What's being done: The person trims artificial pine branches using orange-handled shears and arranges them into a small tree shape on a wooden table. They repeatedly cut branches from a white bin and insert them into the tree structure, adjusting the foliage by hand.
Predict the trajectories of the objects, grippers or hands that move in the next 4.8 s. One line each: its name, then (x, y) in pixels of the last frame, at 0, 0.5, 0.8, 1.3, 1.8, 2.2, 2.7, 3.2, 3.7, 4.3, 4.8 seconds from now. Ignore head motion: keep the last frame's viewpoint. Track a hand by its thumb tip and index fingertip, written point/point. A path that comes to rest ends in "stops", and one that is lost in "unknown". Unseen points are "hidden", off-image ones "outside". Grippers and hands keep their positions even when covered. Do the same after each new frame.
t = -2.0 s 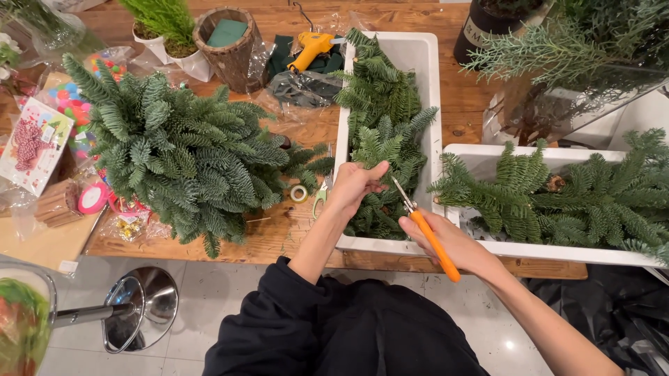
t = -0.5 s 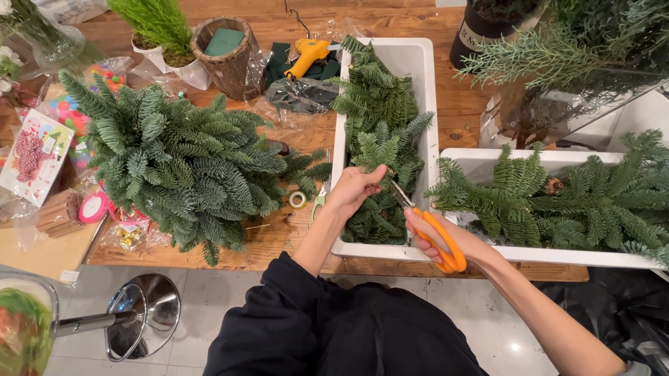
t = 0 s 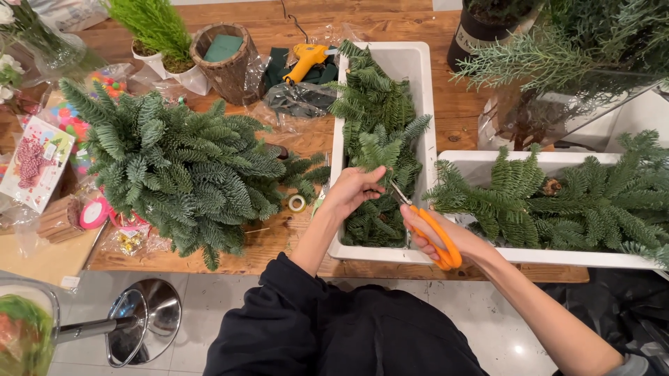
orange-handled shears: (426, 228) (427, 229) (424, 226) (421, 225) (420, 224) (431, 227) (302, 277) (289, 260) (289, 269) stops
small pine sprig: (377, 156) (367, 146) (375, 149) (370, 151) (373, 157) (375, 160) (311, 179) (209, 253) (225, 254) (220, 229) (188, 204)
left hand: (388, 166)/(374, 178) (371, 152)/(365, 165) (382, 156)/(378, 167) (378, 160)/(369, 173) (382, 164)/(367, 178) (368, 165)/(352, 154) (297, 175)/(292, 174) (206, 235)/(195, 239) (189, 250)/(191, 247) (67, 294)/(70, 292) (30, 355)/(31, 354)
right hand: (400, 205)/(409, 230) (401, 220)/(415, 237) (398, 220)/(415, 230) (393, 218)/(416, 232) (389, 217)/(412, 232) (406, 212)/(412, 227) (290, 295)/(299, 265) (299, 246)/(306, 242) (238, 252)/(248, 264) (205, 218)/(211, 218) (164, 196)/(179, 192)

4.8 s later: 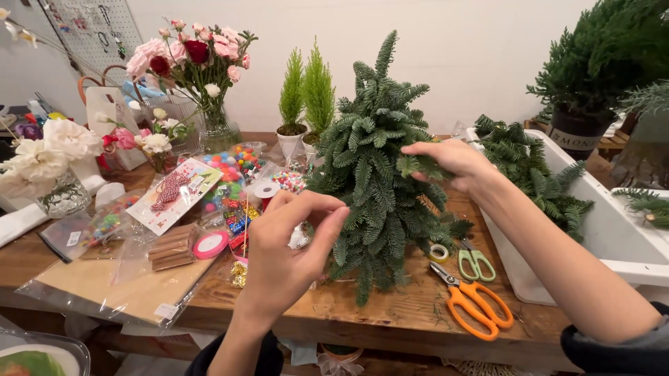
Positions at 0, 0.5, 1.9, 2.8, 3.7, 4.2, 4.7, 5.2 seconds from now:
small pine sprig: (420, 167) (407, 154) (410, 157) (403, 152) (403, 154) (401, 149) (410, 153) hidden
left hand: (343, 214)/(343, 215) (323, 214)/(324, 219) (359, 86)/(357, 85) (364, 100)/(364, 103) (366, 103)/(365, 107) (363, 105)/(363, 108) (354, 98)/(360, 91) (403, 158)/(411, 154)
right hand: (404, 152)/(409, 158) (397, 139)/(403, 148) (385, 140)/(412, 141) (392, 139)/(400, 132) (391, 141)/(403, 142) (392, 138)/(396, 132) (457, 150)/(454, 146) (445, 156)/(431, 143)

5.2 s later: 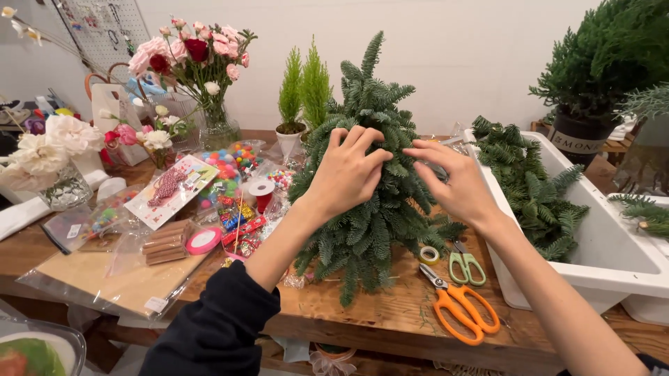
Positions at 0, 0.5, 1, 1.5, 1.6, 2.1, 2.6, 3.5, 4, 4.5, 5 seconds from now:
small pine tree arrangement: (362, 186) (362, 186) (362, 186) (362, 186) (362, 186) (351, 183) (346, 186) stops
left hand: (377, 163)/(385, 159) (383, 175)/(394, 171) (257, 171)/(260, 168) (265, 201)/(268, 197) (276, 209)/(286, 213) (272, 198)/(282, 209) (271, 211)/(295, 214) (299, 252)/(287, 237) (332, 192)/(330, 188) (325, 185)/(322, 181) (333, 193)/(328, 186)
right hand: (417, 161)/(404, 148) (464, 237)/(455, 211) outside/(273, 373) (295, 375)/outside (313, 354)/(308, 364) (401, 245)/(398, 241) (407, 229)/(405, 226) (427, 237)/(412, 233) (433, 262)/(417, 257) (373, 207)/(361, 197) (366, 186)/(349, 179)

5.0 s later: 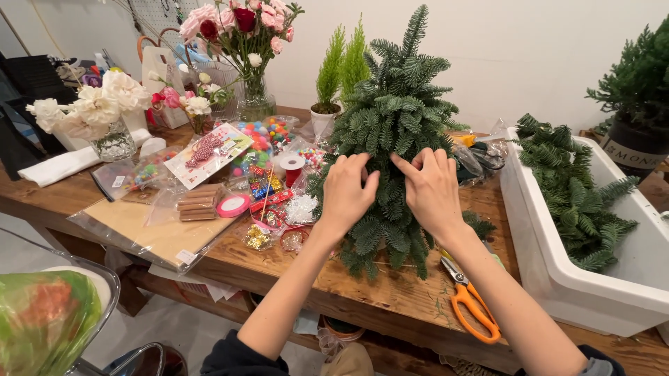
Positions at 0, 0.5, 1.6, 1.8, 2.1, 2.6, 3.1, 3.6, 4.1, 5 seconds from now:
left hand: (376, 174)/(371, 167) (385, 151)/(373, 163) (385, 179)/(397, 170) (391, 179)/(403, 167) (390, 176)/(397, 168) (379, 167)/(388, 167) (375, 178)/(384, 181) (378, 177)/(389, 176) (376, 169)/(385, 166) (322, 183)/(324, 176)
right hand: (410, 171)/(393, 162) (409, 172)/(393, 168) (417, 156)/(402, 154) (420, 155)/(405, 157) (419, 159)/(409, 158) (411, 171)/(409, 175) (410, 184)/(401, 181) (410, 191)/(401, 181) (405, 187)/(398, 163) (455, 214)/(447, 200)

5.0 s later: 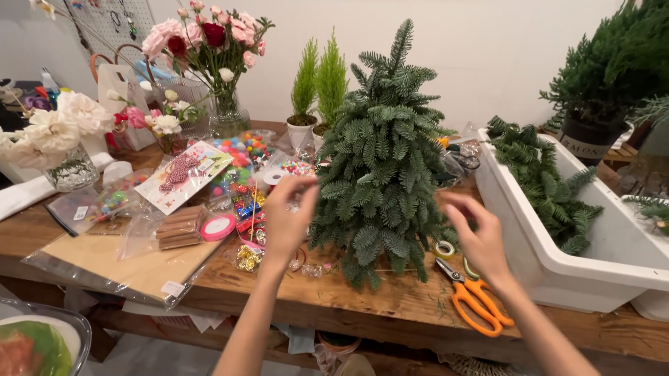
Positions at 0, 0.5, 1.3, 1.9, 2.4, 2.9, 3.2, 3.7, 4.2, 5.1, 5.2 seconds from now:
small pine tree arrangement: (380, 172) (380, 172) (368, 175) (373, 172) (373, 172) (373, 175) (380, 171) (382, 169) (386, 160) stops
left hand: (319, 189)/(320, 181) (333, 252)/(341, 255) (337, 267)/(338, 257) (331, 271)/(333, 262) (333, 252)/(334, 257) (341, 237)/(341, 240) (348, 250)/(345, 248) (351, 261)/(347, 251) (378, 203)/(390, 175) (392, 205)/(410, 190) (388, 203)/(400, 180)
right hand: (447, 208)/(438, 196) (443, 237)/(434, 243) (407, 166)/(399, 170) (443, 209)/(437, 202) (393, 286)/(385, 275) (377, 261)/(379, 247) (397, 252)/(393, 256) (390, 252)/(391, 247) (387, 260)/(391, 246) (394, 292)/(400, 296) (408, 272)/(402, 273)

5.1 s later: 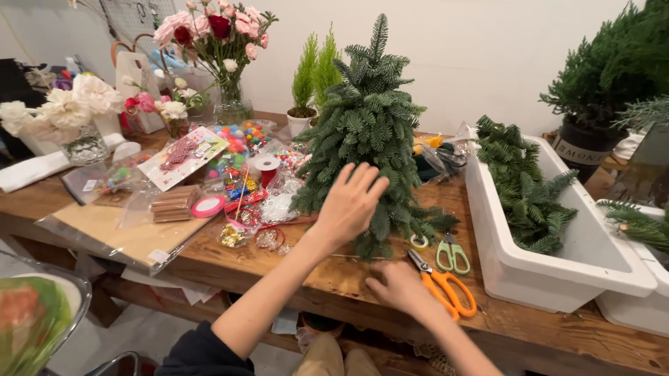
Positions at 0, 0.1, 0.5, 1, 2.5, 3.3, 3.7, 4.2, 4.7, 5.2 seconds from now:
left hand: (366, 195)/(383, 181) (365, 194)/(376, 171) (358, 184)/(363, 161) (351, 157)/(352, 150) (351, 182)/(356, 169) (351, 226)/(356, 225) (360, 235)/(357, 219) (370, 225)/(369, 204) (378, 231)/(380, 211) (372, 225)/(365, 207)
right hand: (368, 281)/(374, 286) (376, 261)/(373, 262) (372, 182)/(376, 159) (393, 171)/(382, 165) (399, 165)/(391, 157) (393, 215)/(396, 209) (364, 204)/(383, 201) (376, 184)/(377, 195) (401, 215)/(394, 212) (396, 214)/(390, 208)

